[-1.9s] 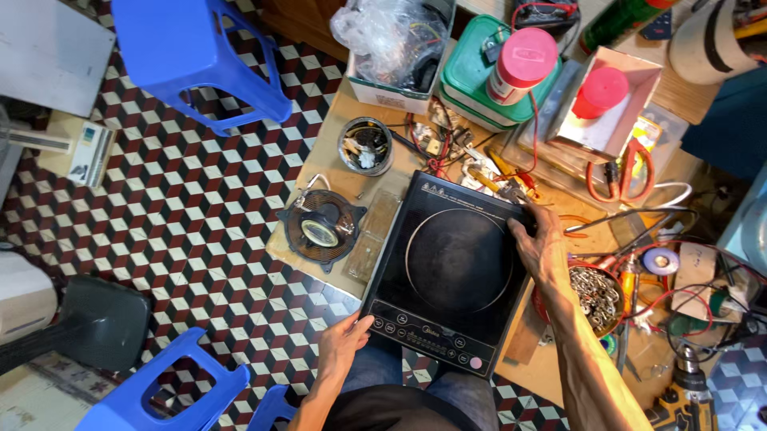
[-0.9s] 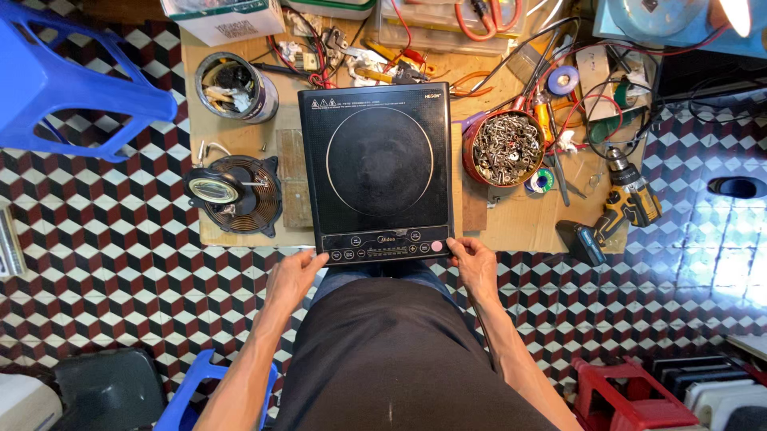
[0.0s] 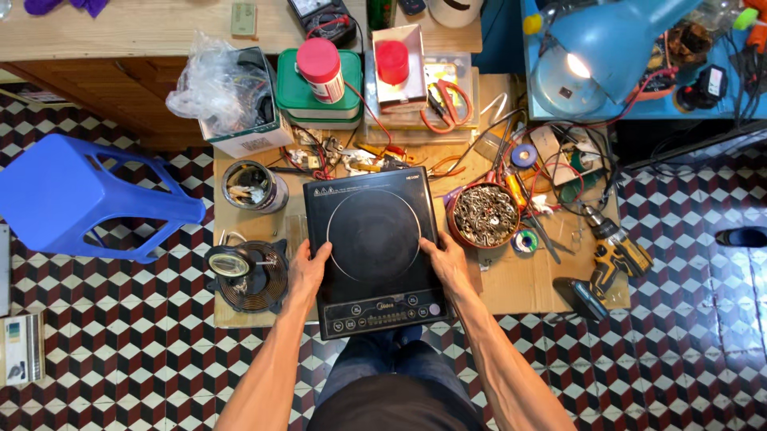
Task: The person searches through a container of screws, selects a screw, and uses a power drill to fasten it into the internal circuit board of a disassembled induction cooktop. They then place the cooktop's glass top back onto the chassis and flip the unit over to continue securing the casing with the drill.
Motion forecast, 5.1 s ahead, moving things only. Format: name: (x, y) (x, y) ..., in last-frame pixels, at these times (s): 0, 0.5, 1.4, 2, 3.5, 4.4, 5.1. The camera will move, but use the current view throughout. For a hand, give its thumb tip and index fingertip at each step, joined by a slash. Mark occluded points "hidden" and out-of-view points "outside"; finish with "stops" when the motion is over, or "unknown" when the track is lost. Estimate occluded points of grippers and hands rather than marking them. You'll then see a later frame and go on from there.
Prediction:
black induction cooktop: (375, 250) (379, 253) (376, 259) (368, 262) (374, 210) (411, 266) (394, 261)
round red tin of screws: (484, 215) (484, 215) (482, 215) (499, 250) (529, 272) stops
left hand: (332, 236)/(307, 231) (335, 249)/(307, 236) (342, 273)/(327, 274) (341, 271)/(332, 279) (375, 229)/(345, 199) (357, 290)/(326, 281) (328, 270)/(309, 269)
right hand: (420, 239)/(431, 227) (422, 246)/(440, 234) (463, 232)/(462, 236) (503, 278)/(498, 274) (398, 268)/(394, 254) (496, 285)/(494, 275) (462, 286)/(468, 275)

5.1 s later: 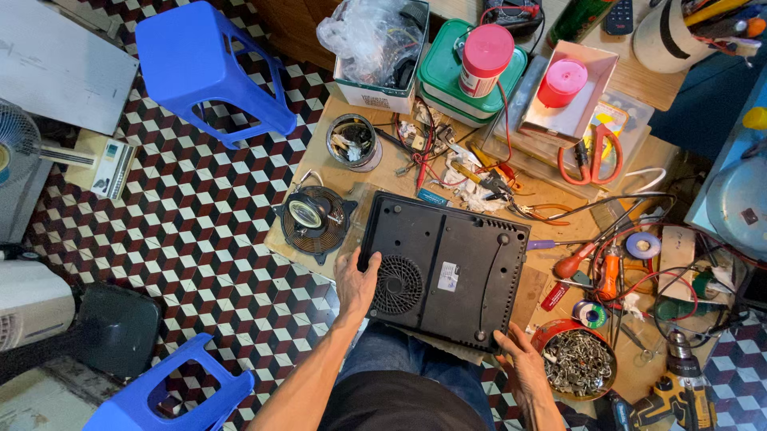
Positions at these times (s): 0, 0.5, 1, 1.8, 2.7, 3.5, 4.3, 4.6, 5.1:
yellow and black cordless drill: (688, 389) (688, 389) (688, 389) (688, 389) (687, 391) outside outside outside outside
left hand: (381, 250)/(364, 238) (280, 159)/(279, 160) (362, 193)/(350, 178) (347, 169)/(333, 159) (477, 310)/(471, 308) (555, 310)/(561, 315) (522, 311)/(526, 321) (524, 328)/(531, 333) (497, 353)/(502, 351)
right hand: (496, 331)/(506, 321) (487, 317)/(499, 304) (409, 312)/(423, 306) (490, 384)/(499, 380) (657, 378)/(660, 377) outside outside outside/(603, 430) outside/(580, 417)

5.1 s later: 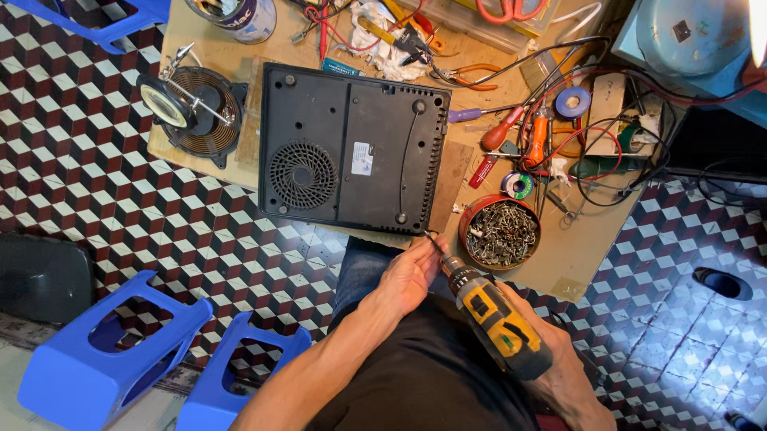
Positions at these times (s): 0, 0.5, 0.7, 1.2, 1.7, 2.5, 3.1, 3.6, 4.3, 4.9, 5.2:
yellow and black cordless drill: (500, 323) (478, 303) (470, 295) (446, 271) (428, 269) (423, 273) (437, 263) (427, 263) (430, 264) (507, 296) (520, 290)
left hand: (427, 238)/(433, 237) (421, 227)/(429, 224) (421, 227)/(429, 223) (403, 223)/(411, 233) (392, 225)/(400, 239) (387, 229)/(395, 241) (389, 232)/(394, 249) (390, 190)/(382, 184) (384, 184)/(373, 183) (396, 184)/(386, 182) (451, 195)/(459, 189)
right hand: (489, 340)/(498, 280) (476, 326)/(482, 265) (483, 304)/(481, 256) (480, 308)/(465, 236) (443, 298)/(447, 236) (433, 305)/(436, 248) (432, 301)/(447, 237) (418, 298)/(444, 239) (413, 296)/(434, 246) (448, 318)/(494, 271) (457, 300)/(504, 275)

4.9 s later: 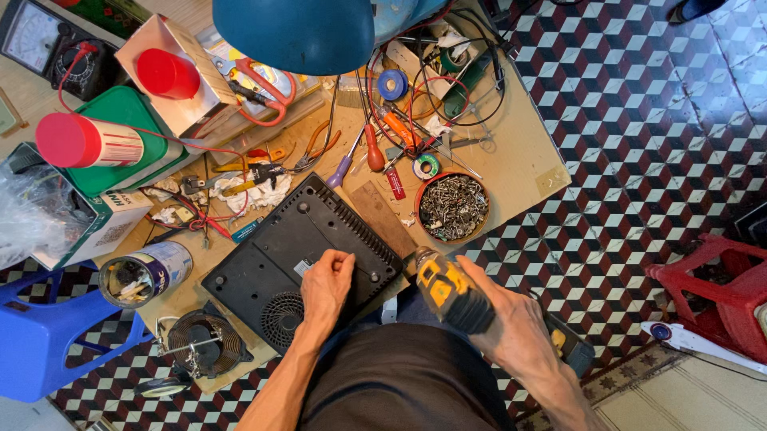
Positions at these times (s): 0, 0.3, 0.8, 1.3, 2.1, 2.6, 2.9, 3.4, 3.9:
yellow and black cordless drill: (452, 292) (468, 267) (484, 273) (505, 301) (501, 248) (415, 316) (325, 375) (275, 325) (250, 297)
left hand: (352, 257)/(346, 260) (394, 221)/(395, 211) (405, 220)/(404, 213) (394, 231)/(389, 230) (346, 231)/(361, 229) (280, 305)/(294, 300) (267, 298)/(278, 295) (249, 274)/(255, 262) (243, 268)/(249, 260)
right hand: (463, 320)/(460, 253) (465, 292)/(477, 240) (481, 293)/(496, 246) (493, 325)/(495, 314) (471, 263)/(467, 232) (407, 328)/(398, 282) (340, 398)/(311, 334) (291, 343)/(260, 300) (261, 317)/(245, 277)

